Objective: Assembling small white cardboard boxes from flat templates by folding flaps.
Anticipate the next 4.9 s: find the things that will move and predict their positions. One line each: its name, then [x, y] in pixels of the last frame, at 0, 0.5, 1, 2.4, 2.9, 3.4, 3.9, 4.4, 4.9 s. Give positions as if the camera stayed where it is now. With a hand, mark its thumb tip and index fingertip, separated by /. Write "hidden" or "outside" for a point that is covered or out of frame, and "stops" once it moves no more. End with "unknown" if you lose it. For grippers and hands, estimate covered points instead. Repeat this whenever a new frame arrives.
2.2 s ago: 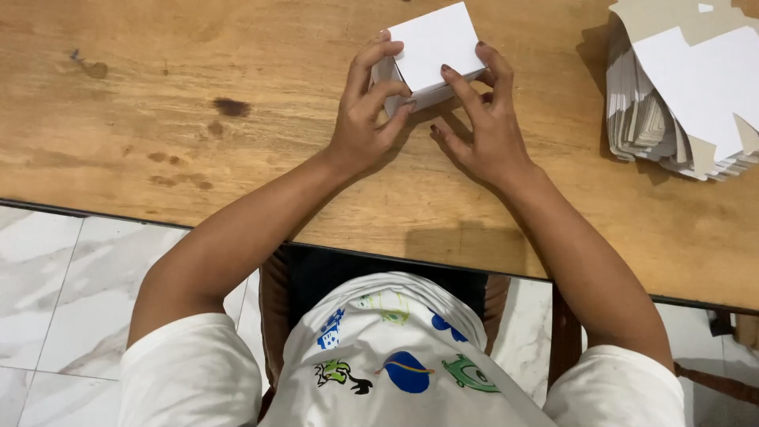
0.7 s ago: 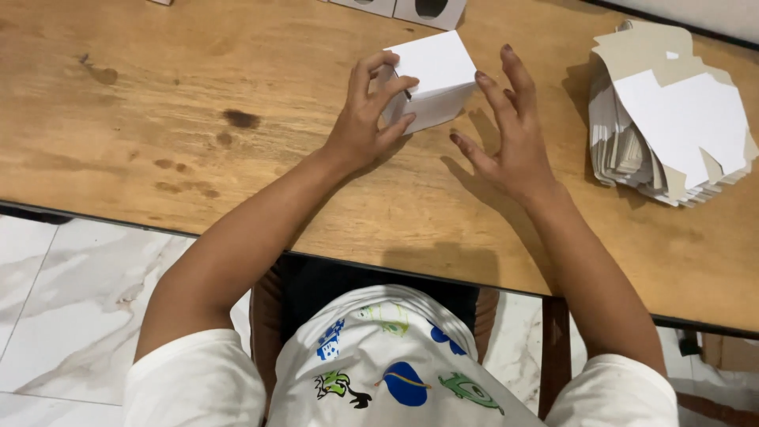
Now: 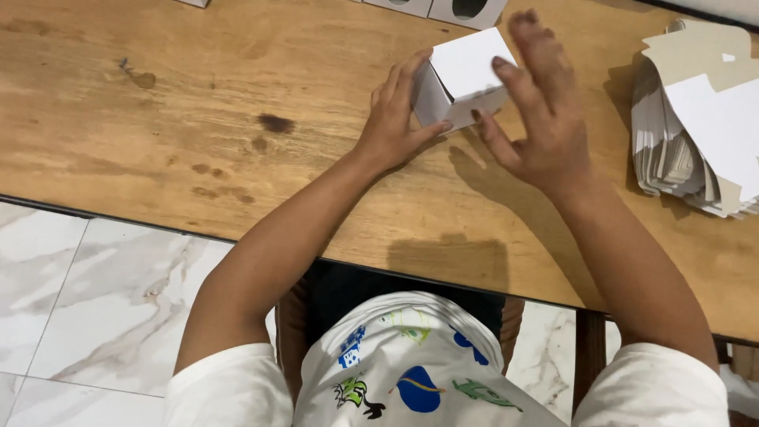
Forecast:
white cardboard box with oval window: [463, 77] [460, 94] [468, 115] [479, 112] [482, 95] [476, 79] [463, 77] [298, 7] outside
left hand: [450, 127]/[429, 52] [453, 133]/[434, 59] [459, 148]/[455, 73] [463, 137]/[449, 76] [435, 110]/[442, 127] [440, 101]/[451, 61] [427, 82]/[435, 66] [268, 26]/outside [242, 20]/outside
right hand: [473, 107]/[496, 58] [472, 101]/[468, 76] [502, 125]/[473, 121] [474, 169]/[489, 134] [555, 127]/[539, 104] [490, 148]/[508, 96] [493, 105]/[494, 79] [339, 21]/outside outside

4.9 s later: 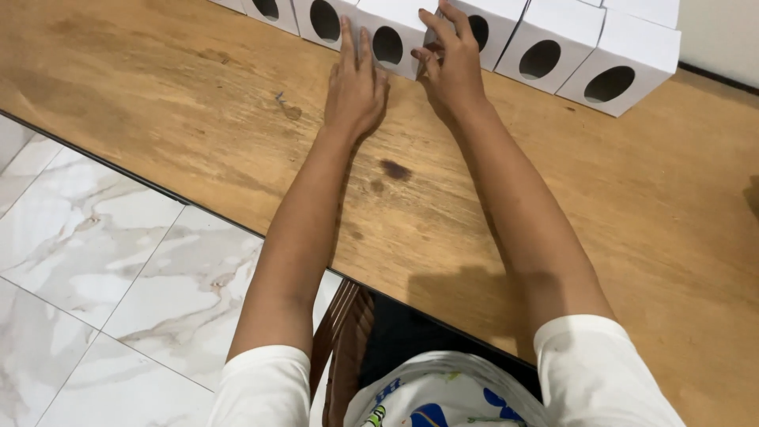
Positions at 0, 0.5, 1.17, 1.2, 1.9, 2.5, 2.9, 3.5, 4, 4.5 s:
white cardboard box with oval window: [395, 30] [393, 30] [403, 33] [412, 35] stops
white box template with oval cutout: outside outside outside outside outside outside outside [633, 237] [647, 249] [643, 234]
left hand: [383, 71]/[362, 26] [394, 75]/[364, 32] [401, 68]/[399, 59] [412, 72]/[411, 61] outside outside/[753, 295] [745, 278]/outside [595, 181]/[603, 175] [542, 138]/[630, 175] [576, 184]/[603, 187]
right hand: [425, 46]/[420, 14] [419, 38]/outside [423, 77]/[441, 19] [430, 85]/[446, 28] outside outside outside [648, 286]/[679, 196] [622, 270]/[644, 179] [625, 244]/[660, 175]

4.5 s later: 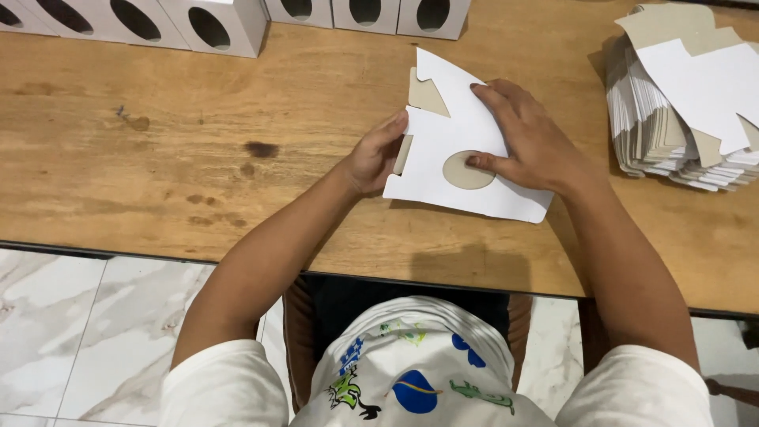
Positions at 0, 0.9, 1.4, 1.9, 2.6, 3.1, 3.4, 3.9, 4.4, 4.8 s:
white box template with oval cutout: [463, 145] [474, 150] [471, 149] [473, 149] [468, 174] [460, 190] [460, 195] [464, 202] stops
left hand: [408, 118]/[437, 114] [428, 156]/[435, 104] [431, 158]/[426, 118] [434, 163]/[435, 147] [438, 204]/[441, 188] [422, 220]/[429, 208] [436, 225]/[441, 213] [448, 222]/[449, 210] [471, 219]/[468, 207] [474, 215]/[468, 203]
right hand: [469, 159]/[478, 89] [472, 153]/[472, 111] [472, 152]/[468, 104] [474, 147]/[472, 104] [458, 174]/[446, 133] [450, 190]/[436, 147] [435, 213]/[418, 154] [454, 219]/[428, 162] [457, 214]/[429, 165] [464, 215]/[432, 159]

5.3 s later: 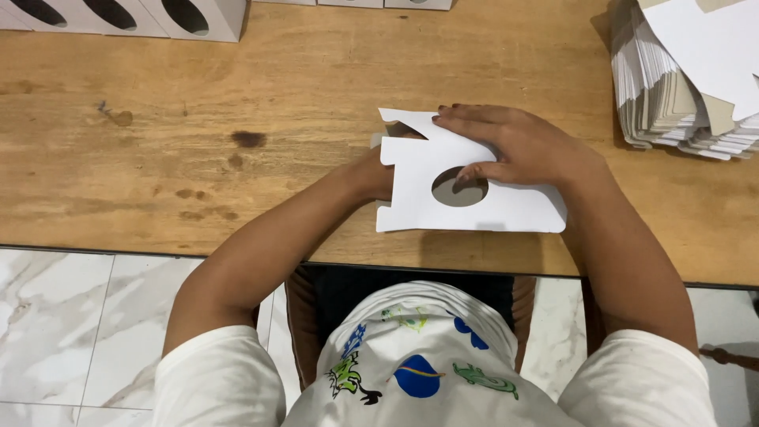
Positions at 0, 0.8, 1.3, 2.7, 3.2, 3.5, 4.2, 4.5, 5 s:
white box template with oval cutout: [460, 170] [476, 142] [478, 141] [483, 135] [445, 116] [434, 104] [393, 124] stops
left hand: [449, 162]/[442, 154] [433, 164]/[435, 109] [437, 130]/[438, 128] [440, 165]/[447, 126] [432, 146]/[437, 106] [428, 140]/[445, 117] [446, 157]/[449, 127] [450, 153]/[445, 114] [450, 149]/[444, 113]
right hand: [454, 177]/[431, 119] [500, 104]/[473, 113] [490, 109]/[480, 120] [519, 80]/[507, 66] [469, 120]/[463, 108] [469, 137]/[452, 126] [463, 132]/[456, 121] [468, 117]/[465, 117] [463, 141]/[458, 140]

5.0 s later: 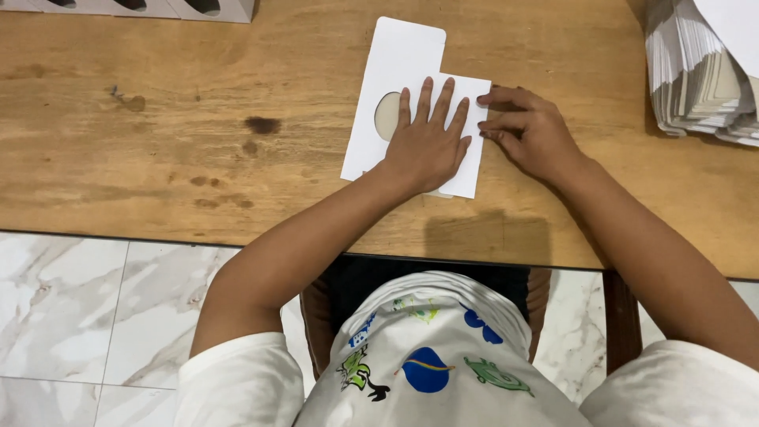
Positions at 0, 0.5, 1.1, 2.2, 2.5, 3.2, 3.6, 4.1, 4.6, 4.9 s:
white box template with oval cutout: [413, 115] [413, 116] [415, 113] [464, 132] [464, 146] [470, 142] [474, 143] [474, 139] [476, 136] [475, 130]
left hand: [470, 137]/[465, 99] [468, 139]/[466, 107] [470, 141]/[471, 103] [464, 176]/[460, 128] [474, 174]/[455, 141] [469, 176]/[456, 151] [467, 164]/[458, 154] [461, 160]/[453, 158] [469, 153]/[464, 150] [458, 149]/[431, 153]
right hand: [484, 129]/[479, 128] [486, 147]/[480, 143] [491, 155]/[485, 128] [478, 158]/[471, 119] [471, 172]/[464, 135] [476, 158]/[467, 143] [477, 156]/[476, 145] [474, 156]/[472, 143] [480, 144]/[478, 136] [484, 141]/[478, 129]

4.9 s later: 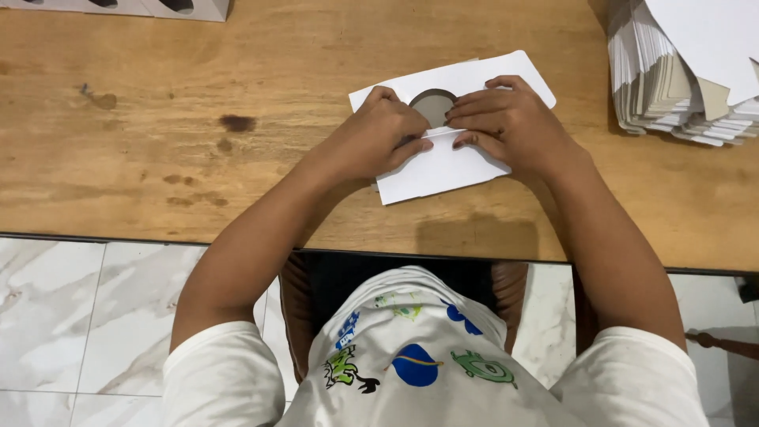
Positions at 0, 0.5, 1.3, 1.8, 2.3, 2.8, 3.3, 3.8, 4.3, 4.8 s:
white box template with oval cutout: [446, 127] [447, 118] [458, 124] [480, 67] [458, 70] [450, 71] [441, 68] [445, 69] [446, 59] [447, 54]
left hand: [430, 145]/[404, 149] [433, 139]/[423, 141] [443, 151]/[441, 130] [408, 67]/[378, 13] [411, 76]/[408, 62] [412, 74]/[408, 75] [419, 84]/[410, 84] [420, 79]/[410, 90] [424, 82]/[415, 89] [427, 84]/[418, 97]
right hand: [455, 137]/[449, 126] [471, 115]/[473, 119] [513, 90]/[537, 37] [590, 47]/[606, 28] [533, 56]/[544, 44] [475, 89]/[485, 58] [453, 73]/[455, 52] [462, 52]/[458, 64] [453, 59]/[445, 73] [469, 54]/[472, 71]

